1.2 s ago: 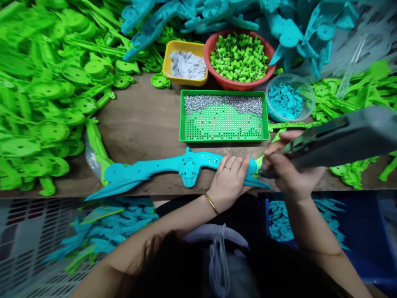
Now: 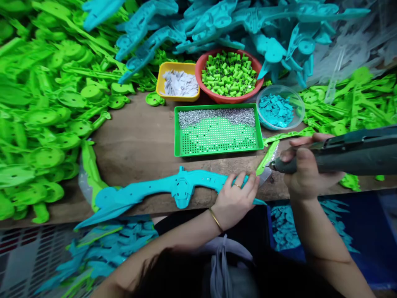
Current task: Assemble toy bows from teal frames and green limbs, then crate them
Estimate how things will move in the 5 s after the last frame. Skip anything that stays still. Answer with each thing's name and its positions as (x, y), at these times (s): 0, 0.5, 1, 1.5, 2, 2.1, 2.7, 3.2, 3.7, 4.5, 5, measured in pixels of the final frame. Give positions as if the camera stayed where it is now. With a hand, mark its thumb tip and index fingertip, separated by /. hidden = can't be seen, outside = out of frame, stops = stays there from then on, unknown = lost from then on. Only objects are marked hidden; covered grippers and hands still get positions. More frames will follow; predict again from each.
teal toy bow with green limbs: (182, 187) (181, 190) (179, 191) (179, 193) (176, 198) (176, 199) (178, 200) (178, 213) (164, 224) (176, 240) (221, 176)
grey electric screwdriver: (341, 155) (321, 133) (306, 116) (319, 119) (386, 138) (375, 138) (378, 113) (388, 65) stops
left hand: (255, 201)/(259, 179) (256, 205)/(258, 182) (258, 201)/(264, 182) (257, 211)/(263, 185) (253, 221)/(262, 194) (254, 221)/(261, 194) (250, 224)/(262, 199) (223, 222)/(239, 218) (245, 230)/(263, 213) unknown

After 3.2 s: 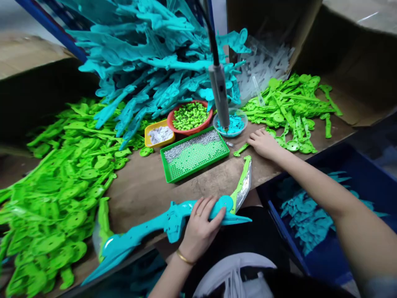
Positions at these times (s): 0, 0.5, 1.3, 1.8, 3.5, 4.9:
teal toy bow with green limbs: (174, 220) (155, 212) (155, 203) (195, 178) (192, 178) (134, 192)
left hand: (215, 218)/(226, 209) (217, 205)/(223, 187) (107, 218)/(53, 205) (95, 235)/(83, 232) (80, 273)/(63, 249) (208, 186)/(206, 171)
right hand: (251, 145)/(249, 147) (268, 145)/(257, 134) (251, 175)/(247, 171) unknown

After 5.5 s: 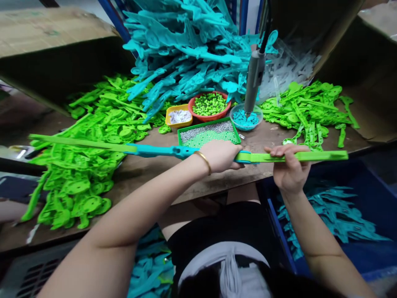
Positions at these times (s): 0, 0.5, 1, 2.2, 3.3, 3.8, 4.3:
teal toy bow with green limbs: (183, 152) (213, 154) (223, 158) (235, 156) (56, 227) (70, 224) (83, 227)
left hand: (243, 167)/(236, 158) (139, 156)/(140, 148) (150, 189)/(149, 184) (109, 185)/(75, 191) (72, 231)/(24, 235) (83, 223)/(64, 227) (86, 225)/(73, 222)
right hand: (288, 154)/(289, 154) (303, 136)/(295, 139) (175, 185)/(175, 174) (229, 168)/(230, 150) (177, 120)/(176, 117) (175, 121)/(177, 120) (171, 112)/(178, 110)

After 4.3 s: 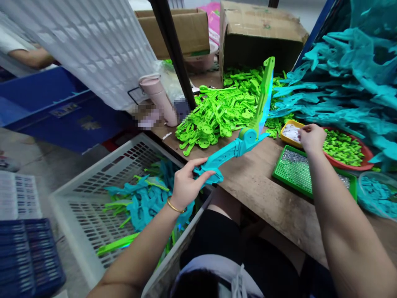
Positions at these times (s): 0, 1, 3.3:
teal toy bow with green limbs: (210, 170) (223, 181) (146, 192)
small white tab: (300, 131) (249, 164) hidden
left hand: (213, 171)/(207, 161) (228, 180)/(220, 165) (158, 186)/(157, 186)
right hand: (298, 128)/(301, 129) (249, 165)/(250, 169) unknown

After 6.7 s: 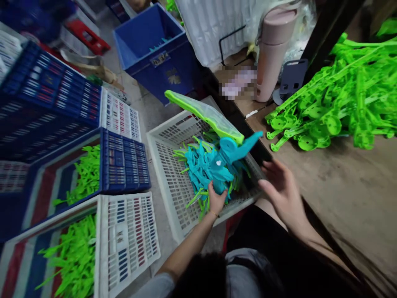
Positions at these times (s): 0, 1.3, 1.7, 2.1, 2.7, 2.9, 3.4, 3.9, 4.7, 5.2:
teal toy bow with green limbs: (220, 168) (272, 208) (270, 214) (262, 214) (254, 207) (241, 198) (234, 199) (218, 173) hidden hidden
left hand: (227, 187)/(215, 180) (315, 203)/(281, 178) (287, 177)/(273, 167) (276, 183)/(262, 172) (245, 222)/(232, 170) (242, 202)/(227, 182) (233, 199)/(223, 177) (236, 170)/(232, 165) outside/(334, 297) outside

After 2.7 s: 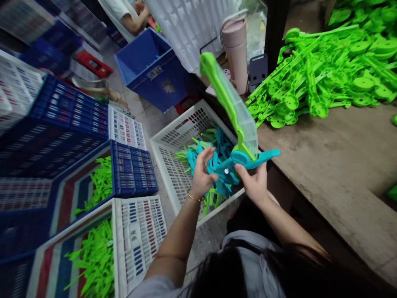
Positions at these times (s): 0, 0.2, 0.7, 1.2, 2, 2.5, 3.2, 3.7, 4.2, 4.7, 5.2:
teal toy bow with green limbs: (228, 172) (224, 173) (217, 174) (211, 163) hidden hidden hidden hidden hidden hidden hidden
left hand: (219, 182)/(212, 149) (229, 181)/(216, 167) (222, 180)/(214, 164) (227, 158)/(224, 155) (322, 260)/(319, 256) (341, 283)/(336, 279) outside outside outside (330, 245)/(337, 225) (373, 231)/(365, 227)
right hand: (236, 166)/(247, 150) (234, 160)/(234, 148) (229, 162)/(229, 144) (332, 238)/(329, 228) unknown

